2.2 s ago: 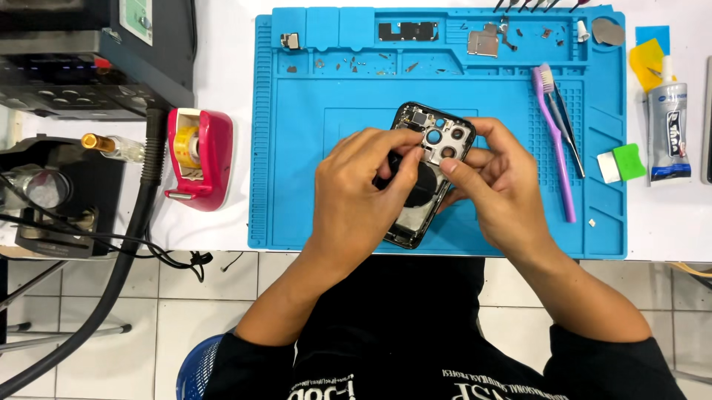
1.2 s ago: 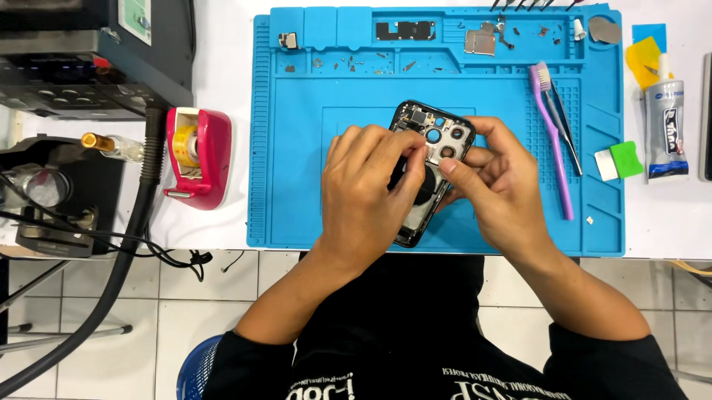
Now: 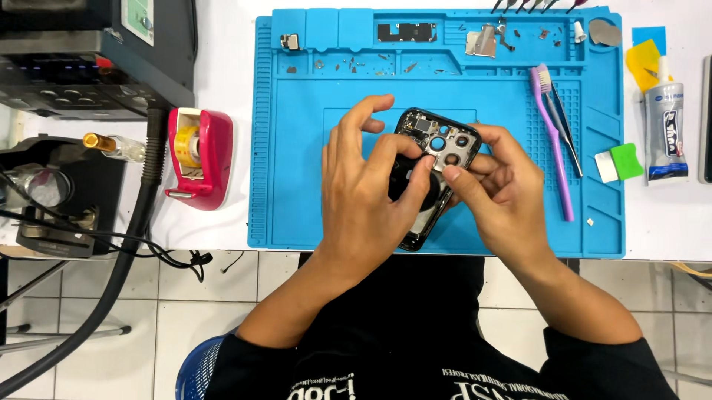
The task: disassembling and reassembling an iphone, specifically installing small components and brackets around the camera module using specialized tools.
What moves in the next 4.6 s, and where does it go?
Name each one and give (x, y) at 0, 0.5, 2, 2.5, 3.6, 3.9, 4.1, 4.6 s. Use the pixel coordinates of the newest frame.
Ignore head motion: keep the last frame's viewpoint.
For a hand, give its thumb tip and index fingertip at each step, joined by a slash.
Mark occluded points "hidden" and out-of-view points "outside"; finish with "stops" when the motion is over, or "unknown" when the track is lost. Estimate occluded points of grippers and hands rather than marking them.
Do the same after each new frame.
left hand: (427, 158)/(412, 156) (432, 171)/(402, 140) (439, 170)/(429, 156) (446, 166)/(436, 148) (443, 166)/(439, 151) (438, 170)/(440, 136) (433, 175)/(441, 137) (444, 158)/(441, 139)
right hand: (449, 168)/(455, 138) (452, 177)/(464, 146) (452, 179)/(460, 146) (461, 172)/(466, 131) (458, 173)/(470, 133) (461, 166)/(468, 128) (461, 161)/(463, 128) (457, 164)/(461, 128)

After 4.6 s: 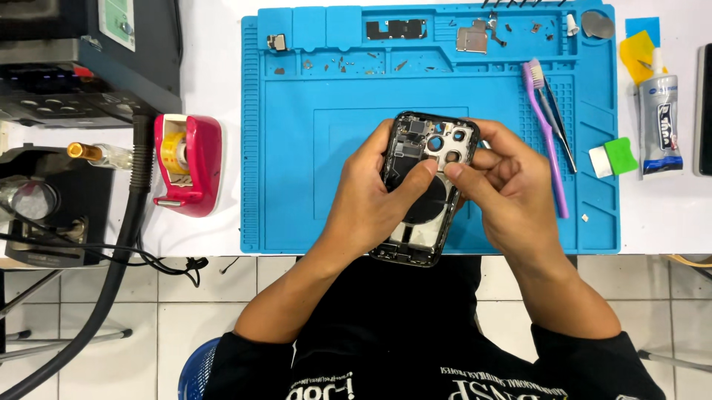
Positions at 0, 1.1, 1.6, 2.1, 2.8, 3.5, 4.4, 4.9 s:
opened iPhone housing: (424, 190) (437, 195) (461, 191) (444, 195) (441, 203) (440, 205) (431, 179) (424, 179)
tiny metal bracket: (536, 28) (536, 28) (536, 28) (536, 28) (550, 20) (552, 28) (482, 144) (447, 155)
left hand: (434, 160)/(431, 140) (450, 162)/(446, 146) (461, 174)/(461, 143) (444, 172)/(447, 145) (442, 180)/(448, 159) (442, 181)/(448, 158) (427, 156)/(412, 93) (439, 158)/(438, 164)
right hand: (449, 164)/(451, 128) (462, 171)/(465, 130) (496, 165)/(493, 129) (550, 102)/(545, 98) (550, 19)/(547, 17) (550, 25)/(555, 29) (481, 153)/(495, 131) (451, 163)/(451, 147)

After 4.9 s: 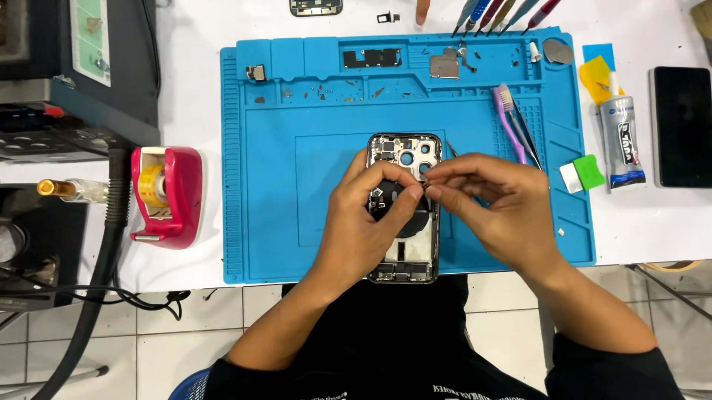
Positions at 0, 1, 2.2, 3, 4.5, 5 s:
opened iPhone housing: (404, 209) (401, 215) (400, 218) (399, 218) (404, 225) (404, 226)
tiny metal bracket: (425, 184) (423, 191) (427, 195) (444, 193) (417, 197) (417, 200)
left hand: (417, 188)/(417, 194) (417, 190)/(412, 199) (414, 193)/(411, 204) (393, 192)/(397, 155) (408, 204)/(404, 139) (412, 208)/(406, 143)
right hand: (429, 191)/(428, 176) (426, 196)/(422, 183) (433, 198)/(440, 183) (446, 201)/(451, 180) (429, 200)/(420, 186) (428, 191)/(418, 190)

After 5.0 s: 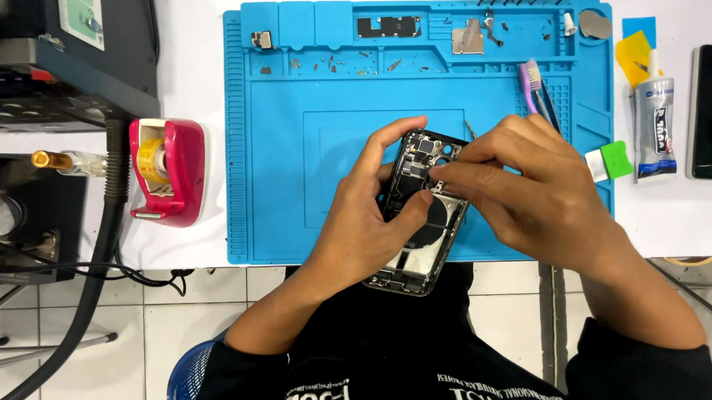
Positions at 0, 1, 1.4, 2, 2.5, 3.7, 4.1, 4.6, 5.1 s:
tiny metal bracket: (437, 184) (436, 191) (432, 193) (433, 189) hidden hidden (450, 178) (432, 190) (431, 192)
left hand: (430, 193)/(427, 121) (424, 182)/(422, 123) (424, 185)/(421, 123) (426, 187)/(421, 126) (431, 190)/(418, 127) (424, 178)/(414, 126) (429, 192)/(421, 117) (426, 198)/(432, 129) (427, 200)/(435, 135)
right hand: (448, 175)/(437, 174) (457, 210)/(447, 197) (455, 216)/(443, 209) (452, 221)/(446, 204) (451, 234)/(445, 213) (461, 201)/(455, 185) (461, 174)/(452, 162) (457, 171)/(438, 182) (460, 167)/(433, 179)

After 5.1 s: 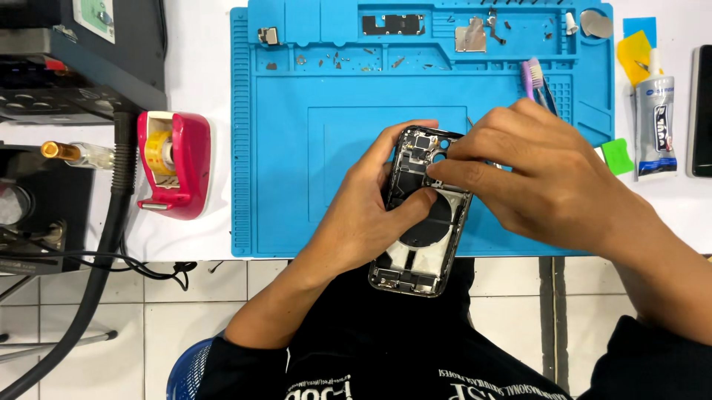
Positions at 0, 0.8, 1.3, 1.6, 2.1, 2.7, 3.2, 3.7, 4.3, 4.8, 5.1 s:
opened iPhone housing: (423, 211) (423, 213) (421, 211) (424, 213) (422, 215) (423, 218) (426, 219) (429, 220) stops
left hand: (431, 191)/(439, 127) (440, 185)/(442, 148) (434, 185)/(435, 152) (437, 189)/(437, 158) (434, 191)/(436, 160) (434, 197)/(433, 162) (434, 198)/(433, 166) (437, 200)/(434, 167) (440, 204)/(430, 169) (442, 204)/(430, 167) (443, 198)/(432, 168)
right hand: (464, 158)/(437, 170) (464, 165)/(436, 169) (476, 165)/(461, 174) (473, 185)/(447, 191) (468, 188)/(443, 189) (468, 198)/(437, 194) (480, 192)/(460, 188) (458, 206)/(466, 152) (451, 199)/(457, 155) stops

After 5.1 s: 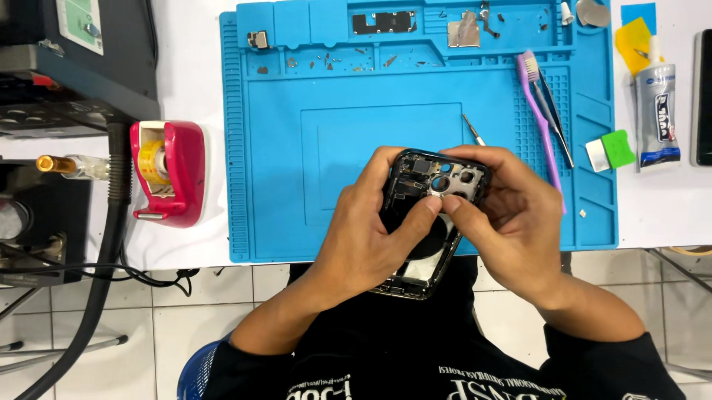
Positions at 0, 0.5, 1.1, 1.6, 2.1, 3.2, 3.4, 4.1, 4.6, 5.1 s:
opened iPhone housing: (426, 223) (391, 214) (404, 221) (405, 228) (406, 229) (399, 216) (394, 215) stops
silver precision screwdriver with blue cap: (493, 162) (493, 162) (532, 138) outside outside (521, 134) (517, 141) (518, 149) stops
left hand: (435, 200)/(424, 168) (402, 180)/(391, 155) (416, 185)/(408, 163) (420, 193)/(412, 173) (419, 195)/(411, 175) (399, 176)/(393, 127) (397, 173)/(409, 147) stops
right hand: (444, 195)/(449, 155) (574, 133)/(575, 130) (539, 148)/(551, 151) outside outside (556, 125)/(568, 111) (545, 141)/(556, 125) (542, 150)/(556, 140) (545, 151)/(559, 140) (546, 155)/(562, 142)

